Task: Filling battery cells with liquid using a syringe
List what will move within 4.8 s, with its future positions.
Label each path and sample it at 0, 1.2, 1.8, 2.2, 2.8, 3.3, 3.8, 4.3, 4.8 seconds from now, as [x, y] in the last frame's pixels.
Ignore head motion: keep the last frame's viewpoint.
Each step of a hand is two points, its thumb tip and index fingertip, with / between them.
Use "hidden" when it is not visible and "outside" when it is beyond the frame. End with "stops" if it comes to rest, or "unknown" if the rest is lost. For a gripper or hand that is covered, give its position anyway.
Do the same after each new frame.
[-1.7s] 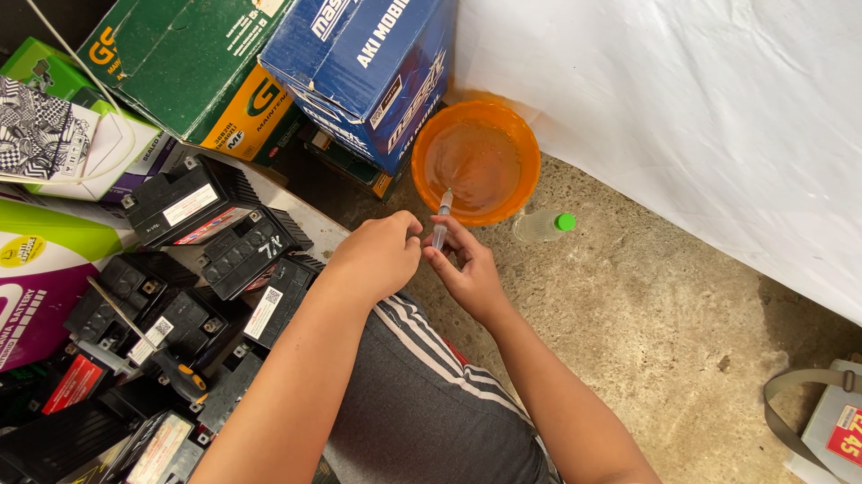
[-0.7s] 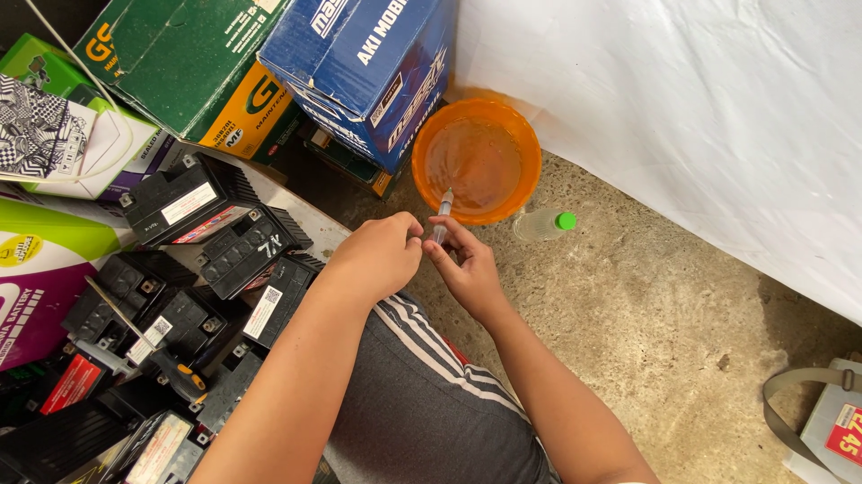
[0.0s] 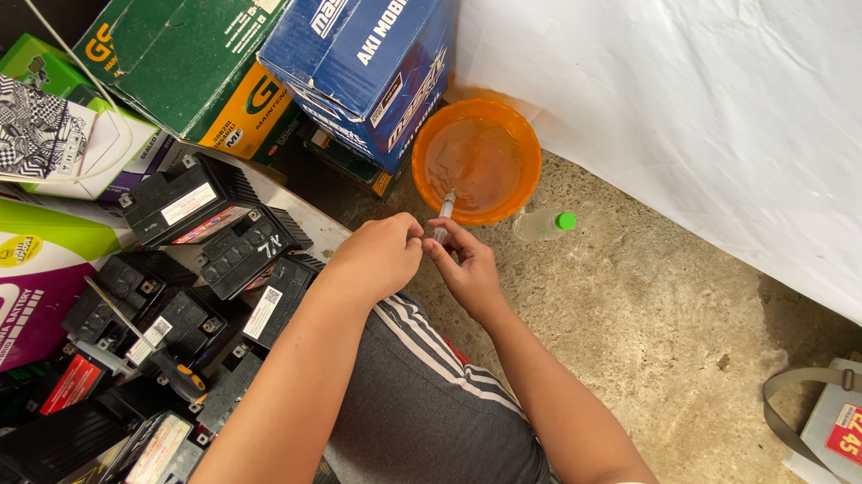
clear plastic syringe: [443, 222] [438, 223] [428, 226] [350, 243] outside outside outside outside outside
left hand: [413, 243]/[413, 237] [406, 242]/[409, 244] [395, 234]/[406, 226] [326, 262]/[340, 195] outside outside outside outside outside
right hand: [428, 245]/[432, 222] [426, 243]/[425, 228] [429, 237]/[426, 221] [360, 238]/[350, 208] outside outside outside outside outside

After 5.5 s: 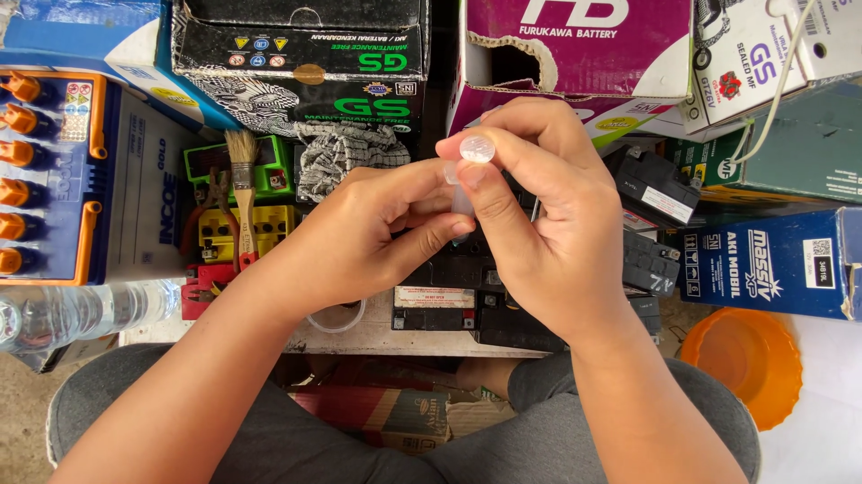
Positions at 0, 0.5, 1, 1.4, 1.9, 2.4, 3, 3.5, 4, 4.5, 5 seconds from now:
clear plastic syringe: [462, 188] [462, 185] [462, 182] [472, 181] [478, 178] [484, 173] [497, 187] [502, 188] [791, 319] [859, 458] [795, 419]
left hand: [469, 226]/[481, 197] [470, 227]/[473, 205] [467, 230]/[475, 207] [474, 230]/[477, 219] [474, 234]/[485, 213] [474, 232]/[489, 208] [476, 239]/[502, 206] [482, 243]/[514, 201] [573, 342]/[596, 301] outside [776, 438]/[766, 437]
right hand: [474, 156]/[443, 144] [473, 144]/[451, 129] [474, 136]/[451, 119] [494, 127]/[468, 115] [505, 113]/[477, 92] [525, 84]/[496, 72] [578, 52]/[544, 22] [493, 197]/[481, 187] [755, 315]/[755, 243] [793, 439]/[819, 423] [732, 412]/[778, 390]

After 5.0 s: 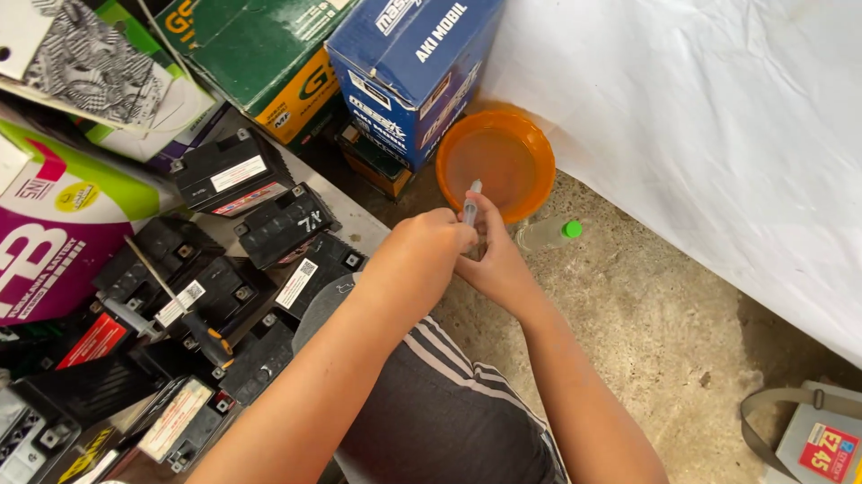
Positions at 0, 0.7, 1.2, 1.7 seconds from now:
left hand: [460, 246]/[457, 252] [445, 240]/[444, 254] [438, 237]/[444, 232] [437, 234]/[445, 221]
right hand: [436, 254]/[465, 194] [442, 250]/[468, 192] [437, 246]/[459, 201] [445, 228]/[447, 207]

